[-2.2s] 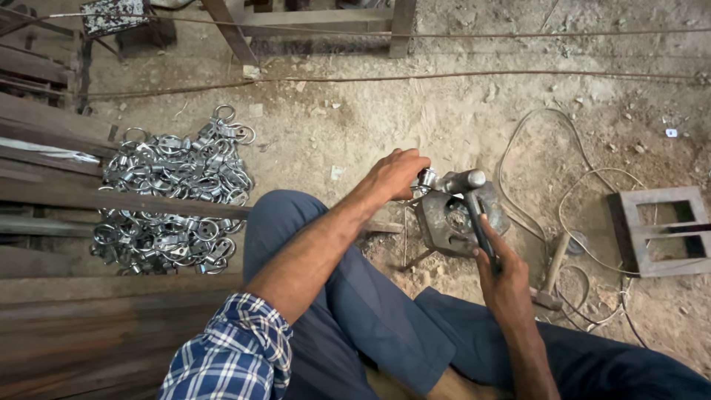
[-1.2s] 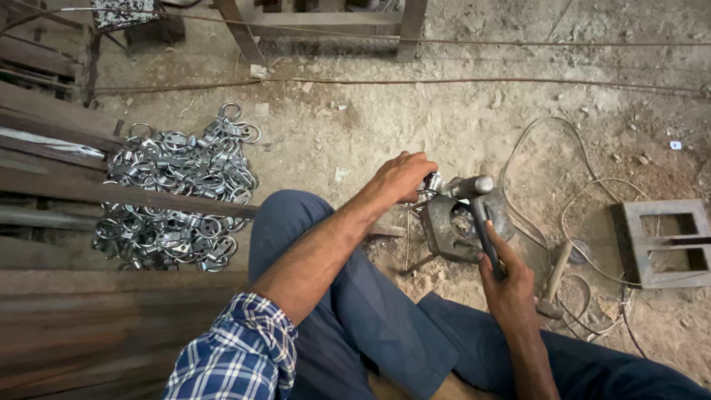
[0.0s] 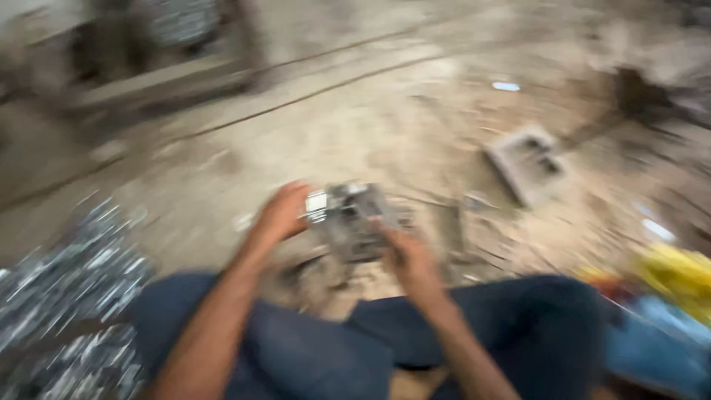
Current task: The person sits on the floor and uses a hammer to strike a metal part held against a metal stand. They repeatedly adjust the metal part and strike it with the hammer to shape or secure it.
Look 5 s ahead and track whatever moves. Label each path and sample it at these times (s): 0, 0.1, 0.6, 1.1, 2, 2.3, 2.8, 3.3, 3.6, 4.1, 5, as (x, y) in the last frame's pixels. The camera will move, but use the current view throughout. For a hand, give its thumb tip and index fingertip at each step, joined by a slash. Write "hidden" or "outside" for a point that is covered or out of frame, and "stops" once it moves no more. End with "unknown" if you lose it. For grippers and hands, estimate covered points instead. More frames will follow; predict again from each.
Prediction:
black-handled ball-peen hammer: (372, 222) (368, 220) (387, 212) stops
shiny metal ring with bracket: (317, 204) (306, 202) (332, 190) stops
left hand: (313, 219)/(315, 191) (296, 218)/(306, 192) (331, 196)/(332, 177) (323, 202)/(331, 179) (324, 203)/(330, 181) (321, 204)/(327, 182) (325, 195)/(331, 180) (322, 194)/(329, 180) (321, 202)/(330, 180) (321, 202)/(329, 181) (323, 204)/(332, 174)
right hand: (389, 252)/(377, 223) (375, 255)/(372, 221) (391, 241)/(387, 208) stops

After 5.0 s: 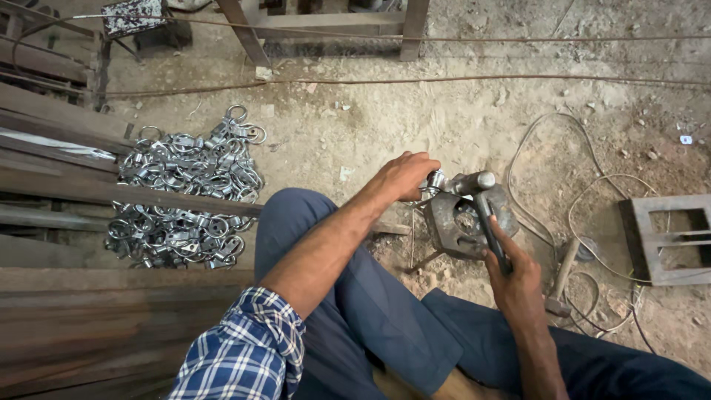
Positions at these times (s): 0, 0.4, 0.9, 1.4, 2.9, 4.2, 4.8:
left hand: (416, 191)/(436, 166) (417, 188)/(435, 167) (418, 190)/(435, 170) (421, 185)/(436, 171) (433, 165)/(429, 175) (411, 179)/(427, 162) (419, 182)/(436, 163)

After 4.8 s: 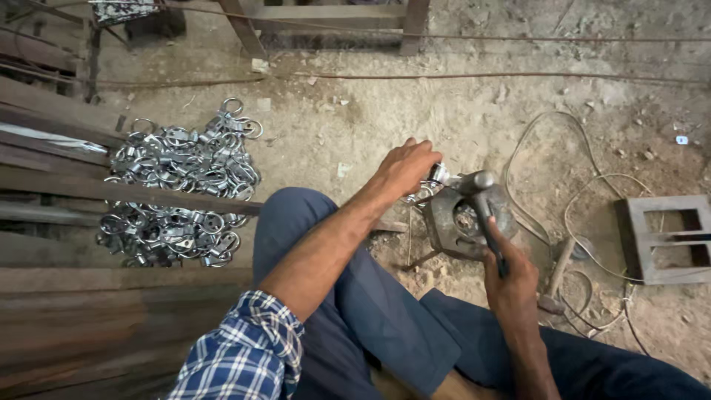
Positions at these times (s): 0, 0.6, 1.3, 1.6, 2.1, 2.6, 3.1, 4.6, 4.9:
left hand: (418, 179)/(436, 161) (416, 182)/(433, 159) (418, 184)/(433, 163) (419, 176)/(441, 147) (429, 191)/(443, 148) (429, 192)/(435, 159) stops

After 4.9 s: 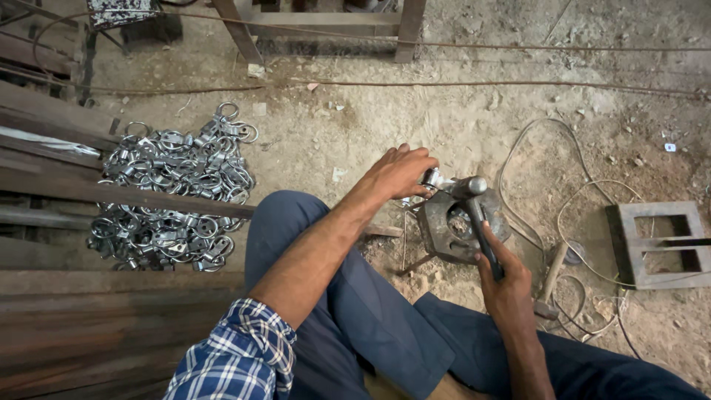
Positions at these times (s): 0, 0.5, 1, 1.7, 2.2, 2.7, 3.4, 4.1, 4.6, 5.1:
left hand: (424, 196)/(432, 167) (425, 196)/(432, 165) (411, 183)/(427, 159) (413, 190)/(428, 159) (424, 181)/(432, 160) (419, 191)/(436, 160) (410, 189)/(431, 166) (419, 187)/(429, 160) (412, 188)/(431, 161) (410, 189)/(428, 163)

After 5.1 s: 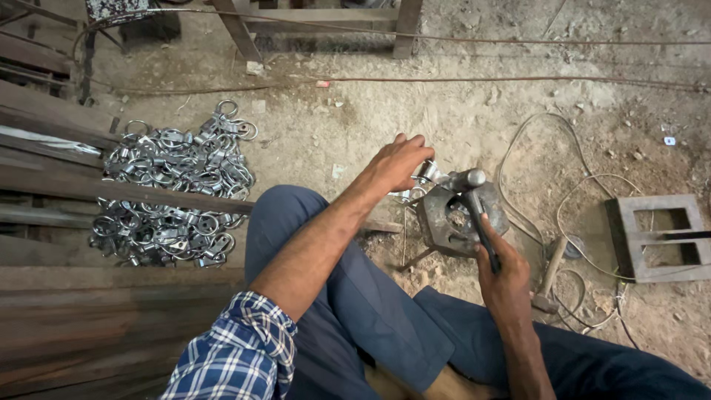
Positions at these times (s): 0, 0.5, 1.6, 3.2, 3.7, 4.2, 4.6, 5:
black-handled ball-peen hammer: (479, 217) (477, 217) (493, 243) stops
left hand: (410, 182)/(428, 156) (408, 180)/(432, 157) (409, 184)/(425, 165) (416, 178)/(436, 158) (416, 168)/(431, 159) (415, 166)/(431, 158) (420, 180)/(435, 158) (422, 180)/(438, 154)
right hand: (476, 249)/(484, 215) (478, 248)/(485, 214) outside/(703, 353) unknown

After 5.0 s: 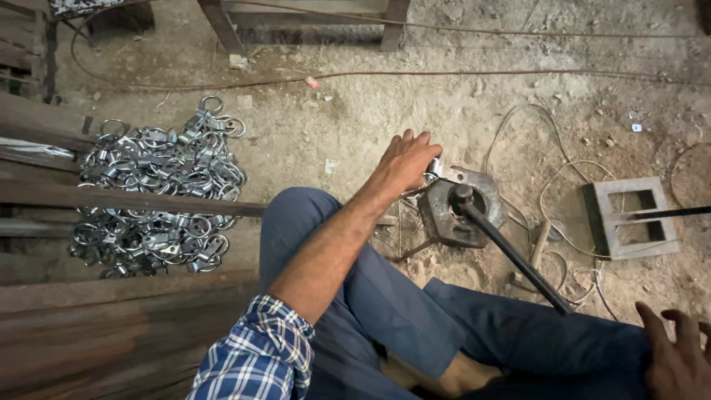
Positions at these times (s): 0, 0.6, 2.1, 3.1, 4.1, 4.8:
black-handled ball-peen hammer: (498, 238) (498, 238) (487, 217) (489, 222) (498, 221) (496, 222)
left hand: (419, 178)/(436, 153) (414, 178)/(435, 156) (414, 167)/(432, 160) (408, 181)/(428, 164) (425, 167)/(434, 161) (414, 149)/(419, 148)
right hand: (655, 345)/(643, 315) (544, 273)/(549, 236) (484, 241)/(492, 207) (484, 243)/(493, 209) (494, 242)/(502, 211) (493, 240)/(499, 209)

